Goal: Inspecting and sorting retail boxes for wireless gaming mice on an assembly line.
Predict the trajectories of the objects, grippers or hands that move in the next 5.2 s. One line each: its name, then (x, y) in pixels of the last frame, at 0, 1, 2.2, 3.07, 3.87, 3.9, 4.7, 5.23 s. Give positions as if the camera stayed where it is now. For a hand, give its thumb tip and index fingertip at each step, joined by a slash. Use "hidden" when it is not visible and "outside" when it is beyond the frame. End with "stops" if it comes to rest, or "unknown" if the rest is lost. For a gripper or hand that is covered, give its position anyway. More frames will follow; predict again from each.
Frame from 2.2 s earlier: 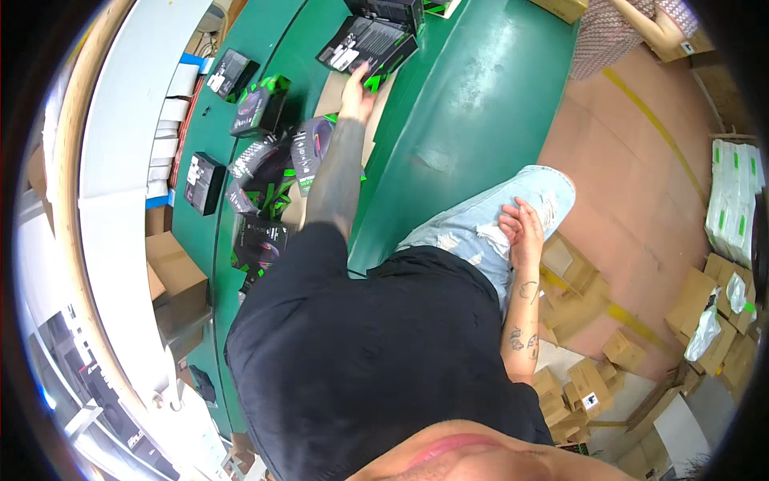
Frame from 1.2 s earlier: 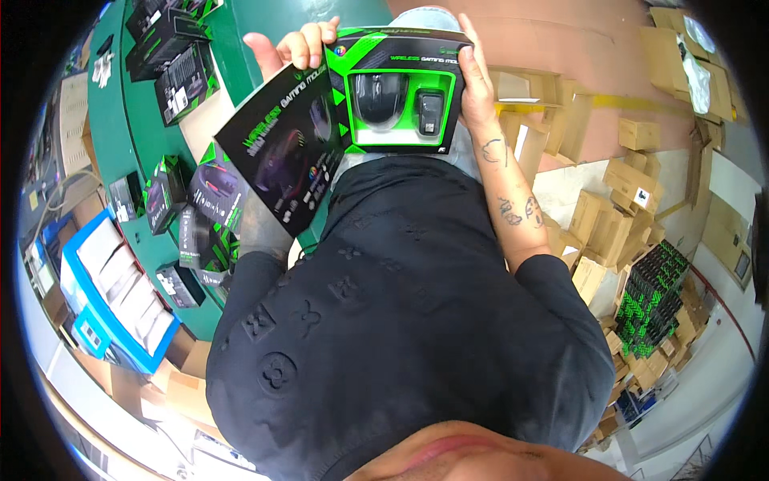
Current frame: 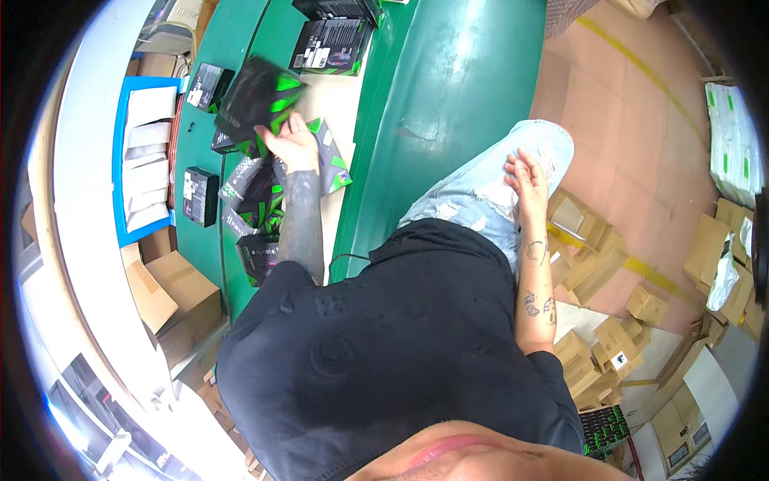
black and green gaming mouse box: (258, 102) (240, 118) stops
black and green gaming mouse box: (330, 46) (431, 132) (538, 195) (294, 96) (301, 118) stops
black and green gaming mouse box: (336, 7) (336, 7) (336, 7) (336, 7) (377, 105) (389, 111) (504, 191) (510, 176)
left hand: (261, 126)/(276, 117) (431, 117)/(422, 89) (420, 59)/(445, 90) (323, 100)/(329, 106) (346, 132)/(346, 110) (355, 144)/(358, 117) (518, 111)/(539, 92) (440, 73)/(459, 85)
right hand: (515, 162)/(515, 149) (562, 158)/(514, 136) (565, 184)/(580, 161) (518, 165)/(515, 155) (508, 169)/(512, 150) (503, 168)/(508, 145) (551, 173)/(531, 157) (543, 189)/(541, 156)

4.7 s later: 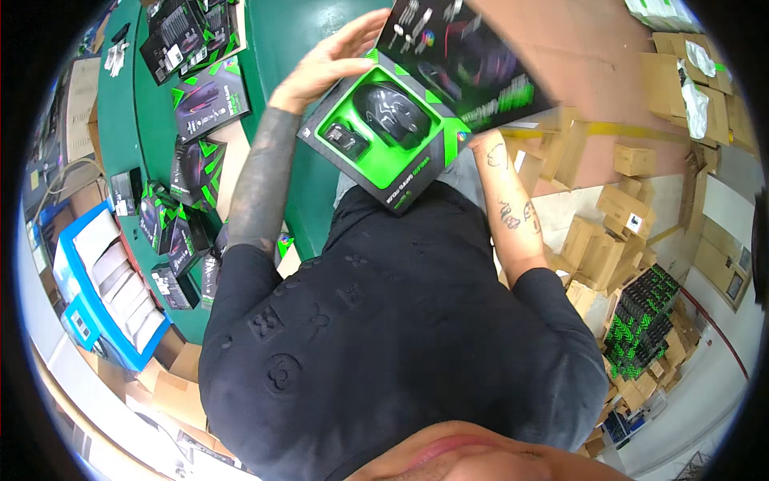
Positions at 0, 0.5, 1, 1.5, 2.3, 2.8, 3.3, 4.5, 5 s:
black and green gaming mouse box: (382, 132) (368, 120) (405, 81) (309, 108) (188, 245) stops
black and green gaming mouse box: (211, 101) (211, 101) (211, 101) (211, 101) (247, 91) (387, 117) (352, 164) (318, 108) (188, 175)
left hand: (368, 48)/(385, 17) (289, 60)/(318, 57) (257, 112)/(281, 82) (287, 140)/(290, 128) (256, 125)/(248, 117) (352, 80)/(341, 53) (312, 68)/(333, 73) (281, 113)/(287, 89) (270, 132)/(286, 127)
right hand: (451, 83)/(427, 79) (444, 103)/(431, 73) (494, 101)/(456, 50) (438, 79)/(389, 80) (406, 109)/(396, 94) (453, 110)/(447, 85) (469, 87)/(415, 87) (450, 63)/(398, 66) (397, 86)/(382, 87)

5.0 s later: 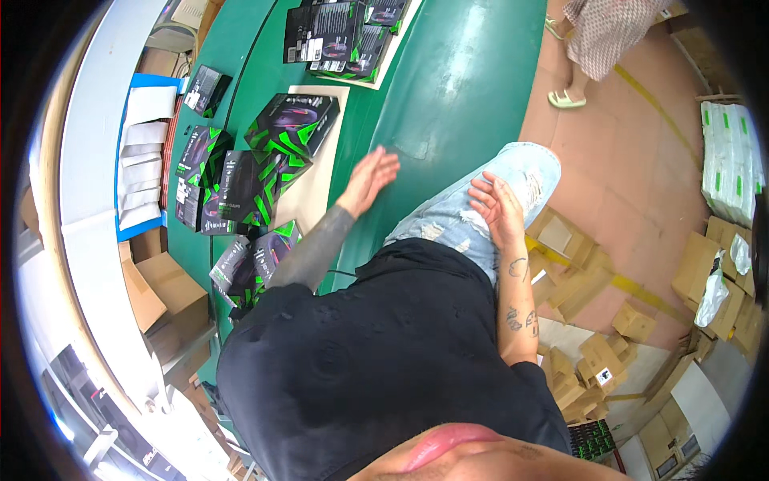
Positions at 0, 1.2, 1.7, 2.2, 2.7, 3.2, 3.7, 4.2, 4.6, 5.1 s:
black and green gaming mouse box: (321, 34) (517, 188) (517, 216) (512, 217) (485, 205) (289, 140) stops
black and green gaming mouse box: (358, 53) (358, 53) (358, 53) (358, 53) (358, 53) (358, 53) (334, 72) (515, 232) (526, 238) (532, 254)
left hand: (371, 143)/(383, 145) (442, 140)/(465, 133) (512, 158)/(519, 132) (407, 69)/(424, 111) (463, 159)/(469, 146) (348, 135)/(351, 136) (339, 78)/(334, 83) (451, 151)/(483, 142) (488, 131)/(499, 129) (415, 83)/(457, 104)
right hand: (499, 183)/(485, 174) (547, 197)/(518, 174) (551, 218)/(554, 185) (540, 241)/(572, 199) (554, 218)/(535, 186) (492, 201)/(487, 187) (489, 207)/(484, 193) (547, 242)/(537, 193) (546, 231)/(550, 192) (542, 249)/(539, 206)

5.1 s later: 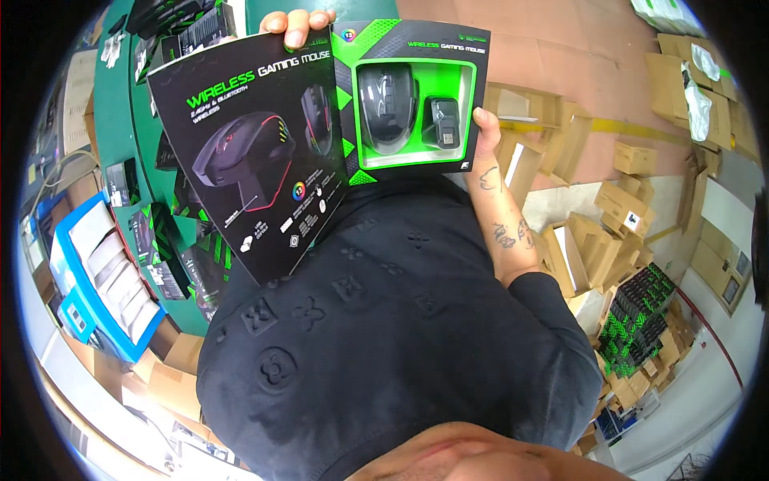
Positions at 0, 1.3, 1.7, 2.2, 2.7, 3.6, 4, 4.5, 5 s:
black and green gaming mouse box: (411, 99) (173, 132) stops
black and green gaming mouse box: hidden (173, 74) (239, 38) (392, 98) (391, 110) (393, 110) (181, 171) (170, 235) (170, 235)
black and green gaming mouse box: (204, 30) (204, 30) (204, 30) (204, 30) (204, 30) (204, 30) (204, 30) (216, 64) (360, 45)
left hand: (239, 41)/(279, 28) (172, 88)/(181, 79) (266, 84)/(257, 69) (393, 59)/(386, 33) (298, 24)/(332, 39) (362, 92)/(368, 89) (224, 166)/(230, 152) (224, 70)/(220, 84) (346, 107)/(320, 84)
right hand: (478, 111)/(456, 75) (427, 96)/(414, 91) (435, 84)/(409, 85) (431, 111)/(439, 63) (441, 91)/(417, 75) (494, 85)/(450, 72) (428, 79)/(410, 78) (429, 92)/(416, 86) (415, 87)/(415, 57)

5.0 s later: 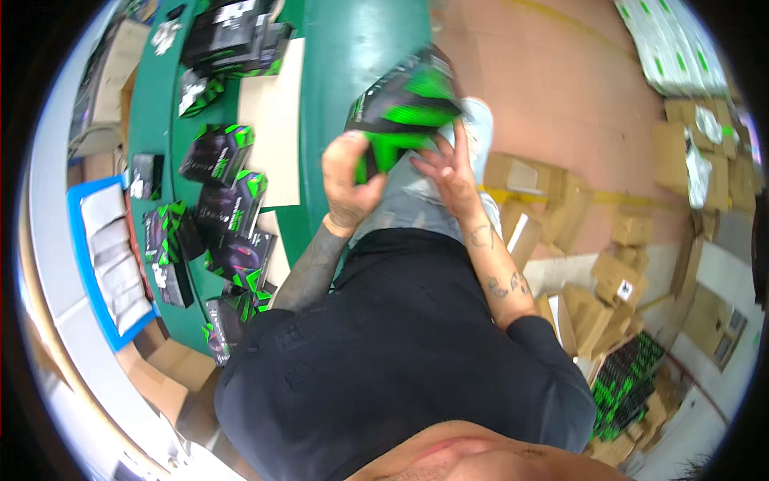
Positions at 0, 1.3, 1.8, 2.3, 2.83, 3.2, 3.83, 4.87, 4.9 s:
black and green gaming mouse box: (402, 111) (391, 187) (470, 161) (486, 181) (238, 163) (201, 186) stops
black and green gaming mouse box: (226, 32) (226, 32) (226, 32) (226, 32) (226, 32) (226, 32) (238, 99) (463, 168) (461, 171)
black and green gaming mouse box: (229, 78) (229, 78) (229, 78) (229, 78) (229, 78) (229, 78) (289, 97) (400, 145) (397, 148)
left hand: (379, 164)/(361, 139) (380, 106)/(389, 109) (318, 167)/(358, 114) (391, 215)/(383, 163) (242, 179)/(249, 170) (244, 84)/(256, 94) (250, 120)/(259, 109) (389, 133)/(382, 95) (388, 124)/(384, 90)
right hand: (442, 155)/(444, 126) (460, 146)/(413, 150) (515, 166)/(494, 136) (545, 164)/(521, 135) (418, 163)/(409, 153) (422, 173)/(417, 162) (420, 169)/(413, 158) (482, 181)/(471, 147) (481, 181)/(469, 148)

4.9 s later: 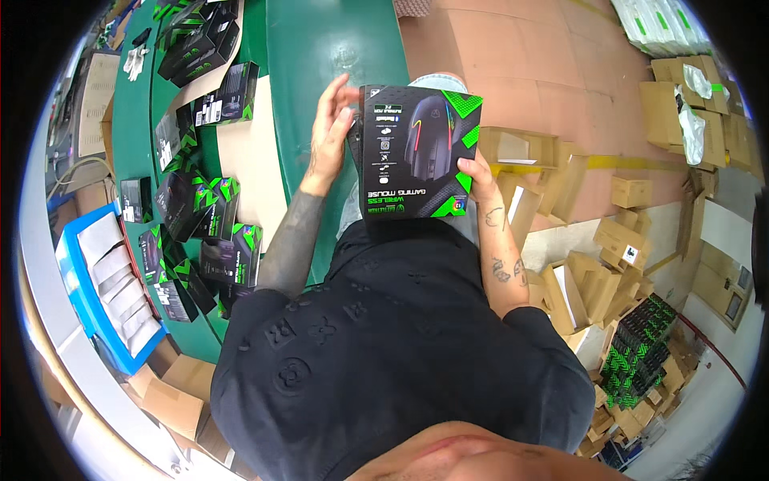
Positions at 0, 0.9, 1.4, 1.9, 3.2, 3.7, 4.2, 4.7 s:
black and green gaming mouse box: (419, 153) (416, 157) (417, 166) (316, 143) (322, 127) (259, 226) (222, 311) (222, 311)
black and green gaming mouse box: (356, 138) hidden hidden (423, 158) (389, 157) (315, 168) (258, 294) (258, 294)
black and green gaming mouse box: (175, 137) (175, 137) (175, 137) (175, 137) (175, 137) (175, 137) (175, 137) (180, 168)
left hand: (353, 114)/(347, 80) (360, 89)/(386, 98) (375, 121)/(369, 106) (264, 139)/(272, 127) (337, 87)/(331, 69) (270, 163)/(260, 144) (178, 307)/(168, 305) (194, 151)/(189, 152)
right hand: (460, 159)/(446, 126) (515, 126)/(497, 107) (452, 112)/(462, 88) (428, 116)/(436, 101) (439, 113)/(446, 92) (320, 150)/(323, 119) (334, 166)/(330, 169) (354, 152)/(345, 154)

